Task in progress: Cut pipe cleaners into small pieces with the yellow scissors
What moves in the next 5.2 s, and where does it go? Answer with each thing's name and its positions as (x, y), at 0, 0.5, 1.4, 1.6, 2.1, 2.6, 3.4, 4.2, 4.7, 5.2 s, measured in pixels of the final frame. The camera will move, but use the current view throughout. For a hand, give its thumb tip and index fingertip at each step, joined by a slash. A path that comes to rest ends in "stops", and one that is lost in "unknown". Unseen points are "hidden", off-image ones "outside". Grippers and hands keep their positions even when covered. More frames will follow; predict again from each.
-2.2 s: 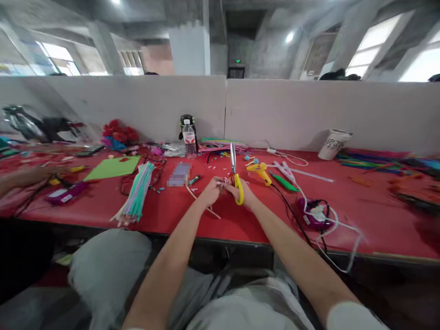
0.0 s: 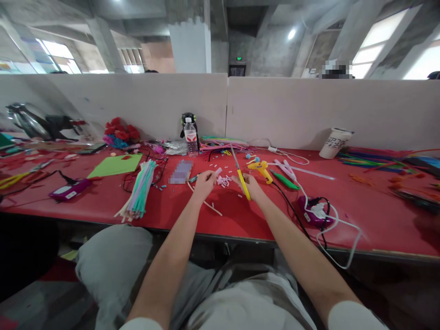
yellow-handled scissors: (240, 174) (233, 187) (237, 192) (238, 190) (236, 189) (234, 190) (238, 188) (255, 173) (251, 174) (248, 176)
short pink pipe cleaner: (217, 171) (210, 167) (219, 178) (220, 179) (221, 181) (220, 180) (219, 181) hidden hidden hidden
left hand: (218, 173)/(217, 180) (210, 167)/(210, 173) (225, 177)/(222, 184) (224, 179)/(221, 185) (225, 182)/(220, 184) (223, 184)/(218, 184) (221, 179)/(221, 183) (216, 177)/(218, 167) (213, 188)/(213, 186) (216, 183)/(216, 182)
right hand: (230, 180)/(240, 183) (230, 196)/(241, 201) (232, 201)/(247, 209) (230, 196)/(247, 208) (228, 191)/(242, 205) (226, 192)/(241, 206) (233, 190)/(241, 203) (248, 172)/(250, 183) (245, 176)/(253, 186) (242, 177)/(248, 186)

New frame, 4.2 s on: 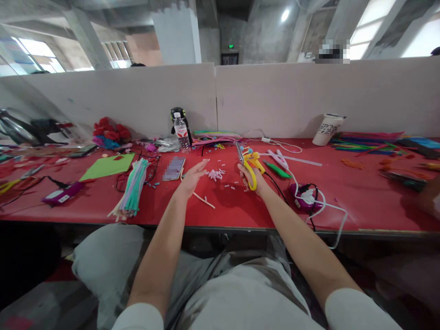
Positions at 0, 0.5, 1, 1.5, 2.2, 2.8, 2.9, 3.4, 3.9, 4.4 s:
yellow-handled scissors: (245, 165) (242, 166) (239, 168) (237, 170) (230, 181) (229, 181) (229, 181) (228, 181) (228, 181) (225, 179)
short pink pipe cleaner: hidden hidden (211, 174) (209, 168) (202, 164) (205, 163) stops
left hand: (207, 172)/(209, 161) (205, 183)/(205, 181) (209, 178)/(209, 177) (206, 172)/(207, 174) (198, 166)/(199, 169) (201, 165)/(203, 170) (202, 164)/(203, 170) (205, 165)/(205, 170) (207, 165)/(208, 169) (207, 163)/(207, 167)
right hand: (238, 164)/(242, 176) (235, 169)/(244, 178) (233, 170)/(240, 179) (230, 176)/(239, 183) (228, 187)/(239, 189) (226, 186)/(239, 190) (226, 186)/(239, 190) (226, 185)/(238, 190) (225, 186)/(238, 191) (222, 181)/(234, 184)

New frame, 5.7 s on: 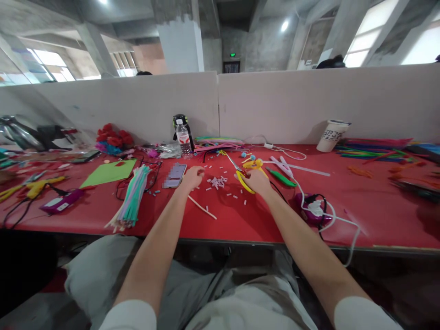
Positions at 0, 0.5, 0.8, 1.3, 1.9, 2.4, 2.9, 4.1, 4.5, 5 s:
yellow-handled scissors: (239, 171) (239, 170) (234, 171) (239, 181) (231, 179) (246, 184) (244, 177) (248, 176) (245, 176) (243, 177)
left hand: (203, 174)/(205, 171) (212, 176)/(216, 171) (201, 174)/(206, 169) (193, 191)/(199, 188) (189, 192)/(194, 190) (205, 186)/(207, 182) (198, 193)/(202, 184) (232, 199)/(239, 196) (238, 199)/(237, 191) (224, 190)/(229, 192)
right hand: (235, 175)/(247, 183) (238, 173)/(248, 181) (233, 172)/(243, 172) (236, 184)/(248, 184) (230, 179)/(238, 177) (245, 185)/(254, 187) (242, 179)/(251, 186) (246, 178)/(254, 185) (243, 178)/(251, 183) (241, 179)/(250, 184)

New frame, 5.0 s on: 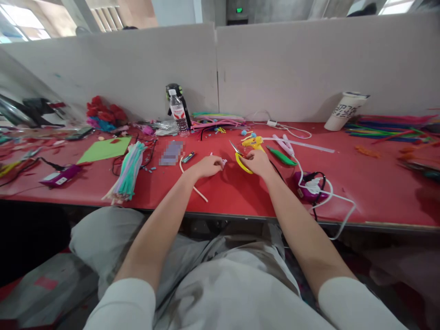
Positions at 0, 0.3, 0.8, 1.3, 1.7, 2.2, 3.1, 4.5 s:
yellow-handled scissors: (239, 156) (240, 155) (240, 155) (235, 157) (236, 158) (234, 161) (243, 174) (245, 173)
short pink pipe cleaner: hidden hidden hidden hidden hidden (207, 157) (212, 167) (210, 165)
pile of pink pipe cleaner snippets: (219, 162) (218, 154) (219, 153) (214, 154) stops
left hand: (219, 168)/(224, 170) (213, 157)/(219, 157) (211, 154)/(214, 153) (206, 161)/(208, 161) (209, 162)/(208, 162) (208, 159)/(208, 160) (211, 167)/(212, 170) (208, 165)/(211, 169)
right hand: (237, 158)/(247, 163) (238, 156)/(247, 162) (238, 157)/(246, 163) (235, 159)/(244, 164) (234, 160)/(243, 165) (237, 169)/(240, 166) (243, 183)/(251, 175) (243, 181)/(256, 179)

